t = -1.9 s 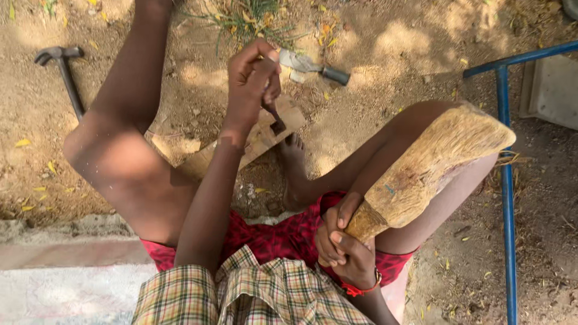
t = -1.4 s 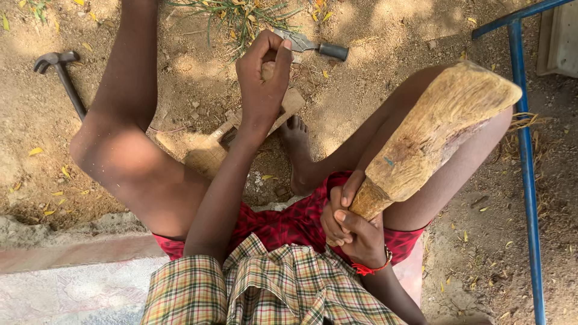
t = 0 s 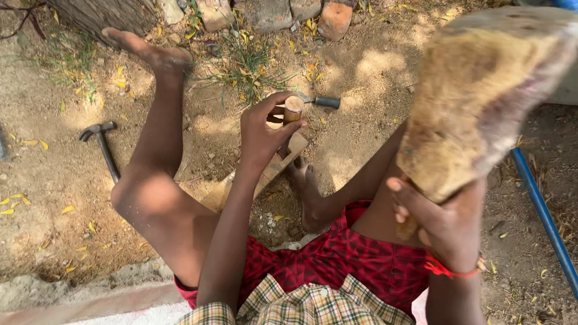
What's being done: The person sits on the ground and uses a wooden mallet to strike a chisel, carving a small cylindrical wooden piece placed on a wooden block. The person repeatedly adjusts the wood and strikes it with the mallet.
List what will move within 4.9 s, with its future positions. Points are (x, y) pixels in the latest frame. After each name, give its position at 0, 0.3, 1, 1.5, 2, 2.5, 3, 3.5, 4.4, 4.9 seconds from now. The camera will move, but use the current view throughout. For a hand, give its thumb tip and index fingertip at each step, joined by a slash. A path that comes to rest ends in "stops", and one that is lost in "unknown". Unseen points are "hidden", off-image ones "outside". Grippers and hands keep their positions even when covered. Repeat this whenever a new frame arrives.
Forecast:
wooden mallet: (470, 113) (385, 112) (366, 118) (367, 121) (377, 122) (393, 120) (421, 116) (412, 105) (534, 104) (405, 183)
chisel with wooden handle: (291, 122) (284, 112) (304, 108) (311, 113) (314, 116) (314, 120) (314, 125) (316, 123) (315, 112) (322, 98)
left hand: (308, 122)/(294, 93) (304, 110)/(285, 88) (316, 119)/(314, 88) (321, 121)/(313, 104) (324, 122)/(314, 109) (321, 126)/(313, 115) (322, 133)/(316, 114) (324, 135)/(318, 118) (321, 126)/(318, 110) (348, 93)/(347, 91)
right hand: (394, 182)/(411, 160) (355, 165)/(362, 161) (345, 167)/(353, 151) (350, 169)/(356, 149) (354, 170)/(356, 158) (356, 167)/(356, 160) (354, 165)/(358, 157) (361, 155)/(369, 149) (457, 119)/(470, 106) (381, 237)/(381, 231)

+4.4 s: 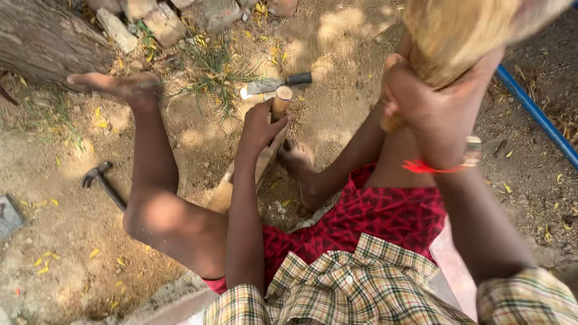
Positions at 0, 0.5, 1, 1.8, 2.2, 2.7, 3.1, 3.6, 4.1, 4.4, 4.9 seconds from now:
wooden mallet: (456, 41) (377, 151) (368, 174) (344, 176) (349, 176) (343, 178) (348, 176) (345, 179) (347, 177) (328, 185) (322, 183)
chisel with wooden handle: (279, 108) (278, 94) (247, 163) (246, 120) (249, 110) (264, 110) (257, 114) (253, 117) (239, 119) (233, 121) (219, 124)
wooden block with square holes: (253, 169) (253, 169) (253, 169) (253, 169) (253, 169) (253, 169) (253, 169) (253, 169) (253, 169) (253, 169) (241, 151)
left hand: (289, 120)/(282, 105) (300, 81)/(300, 79) (242, 174)/(226, 176) (231, 94)/(241, 116) (255, 106)/(244, 88) (280, 112)/(261, 96) (273, 108)/(254, 101) (272, 103)/(264, 100) (252, 100)/(245, 99) (246, 105)/(242, 105) (231, 111)/(226, 110)
right hand: (393, 78)/(402, 61) (369, 209)/(367, 203) (360, 217)/(360, 211) (340, 215)/(342, 211) (344, 213)/(345, 209) (339, 217)/(341, 214) (341, 214)/(346, 212) (341, 216)/(341, 215) (343, 214)/(347, 214) (329, 224)/(329, 223) (327, 220)/(329, 217)

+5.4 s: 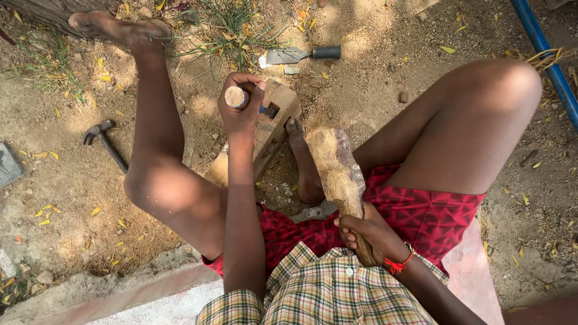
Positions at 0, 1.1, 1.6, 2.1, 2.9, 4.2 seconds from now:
wooden mallet: (339, 181) (353, 171) (349, 170) (372, 154) (516, 87) (407, 129)
chisel with wooden handle: (246, 101) (260, 89) (246, 101) (320, 101) (304, 100) (292, 101)
wooden block with square holes: (259, 133) (233, 140) stops
left hand: (263, 83)/(257, 82) (271, 98)/(264, 74) (265, 92)/(251, 91) (337, 118)/(342, 84) (322, 115)/(321, 81) (325, 106)/(300, 115)
right hand: (338, 221)/(341, 217) (351, 196)/(354, 196) (347, 197)/(352, 198) (361, 196)/(359, 193) (417, 140)/(431, 135) (380, 179)/(381, 170)

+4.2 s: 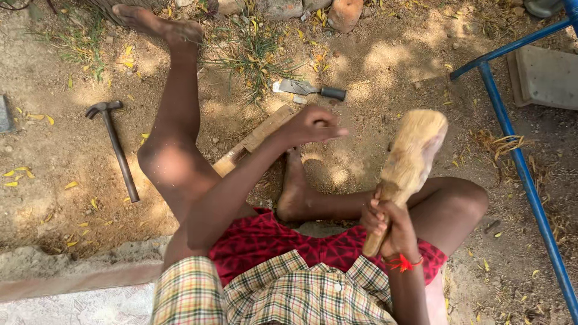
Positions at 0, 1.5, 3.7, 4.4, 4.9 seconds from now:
wooden mallet: (408, 167) (371, 190) stops
chisel with wooden handle: (316, 125) (256, 109) (246, 105) (263, 113) (275, 108)
left hand: (343, 135)/(319, 137) (233, 67)/(243, 95) (210, 57)/(215, 76) (249, 88)/(257, 120) (269, 68)/(268, 97)
right hand: (379, 205)/(380, 198) (355, 217)/(355, 213) (367, 207)/(369, 210) stops

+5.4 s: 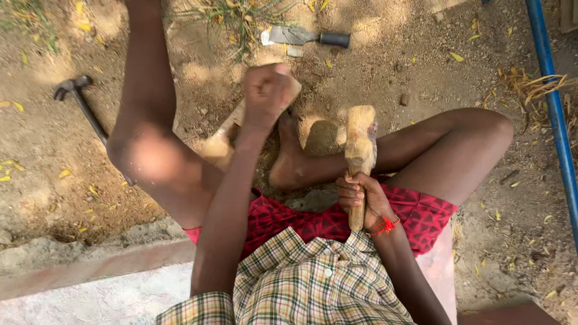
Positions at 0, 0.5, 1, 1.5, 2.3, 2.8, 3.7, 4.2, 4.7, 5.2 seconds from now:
wooden mallet: (360, 153) (369, 159) (366, 151) (376, 150) (312, 92) (307, 92) outside (365, 104) (321, 100) (443, 135)
chisel with wooden handle: (269, 90) (310, 112) (265, 66) (251, 55) (271, 87) (278, 74) (292, 48) (298, 52) (277, 75) (255, 98)
left hand: (286, 68)/(288, 95) (364, 131)/(354, 135) (251, 10)/(263, 23) (265, 26)/(263, 33) (294, 40)/(283, 26) (300, 55)/(286, 29) (316, 52)/(304, 40) (322, 57)/(315, 47) (318, 61)/(306, 56) (282, 94)/(264, 103)
right hand: (353, 179)/(354, 179) (360, 179)/(364, 179) (357, 175)/(359, 176) (360, 178)/(359, 177) (323, 161)/(331, 112) (331, 159)/(331, 138) (498, 171)/(521, 138) (371, 168)/(369, 145) (341, 166)/(342, 150) (412, 181)/(418, 172)

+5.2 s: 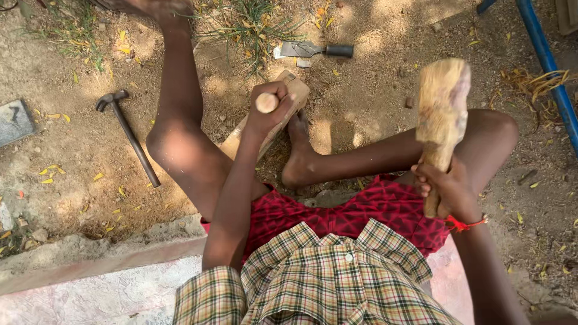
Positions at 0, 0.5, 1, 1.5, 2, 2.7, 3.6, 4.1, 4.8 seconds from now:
wooden mallet: (441, 122) (413, 140) (399, 138) (408, 136) (392, 133) (409, 138) (392, 144) (411, 144) (401, 137)
chisel with wooden handle: (269, 102) (319, 117) (250, 76) (323, 113) (255, 74) (282, 72) (286, 85) (277, 78) (278, 68)
wooden block with square holes: (266, 116) (266, 116) (266, 116) (266, 116) (266, 116) (266, 116) (277, 124) (267, 123) (267, 112)
left hand: (293, 98)/(277, 107) (344, 127)/(334, 121) (255, 54)/(252, 58) (352, 121)/(349, 117) (261, 45)/(253, 46) (313, 67)/(300, 63) (300, 88)/(287, 84) (288, 85)/(280, 85) (300, 63)/(299, 52)
right hand: (417, 167)/(422, 159) (393, 182)/(401, 173) (385, 178)/(389, 166) (391, 176)/(395, 168) (381, 173)/(389, 165) (392, 176)/(397, 168) (378, 191)/(387, 177) (392, 181)/(399, 174) (384, 177)/(390, 165)

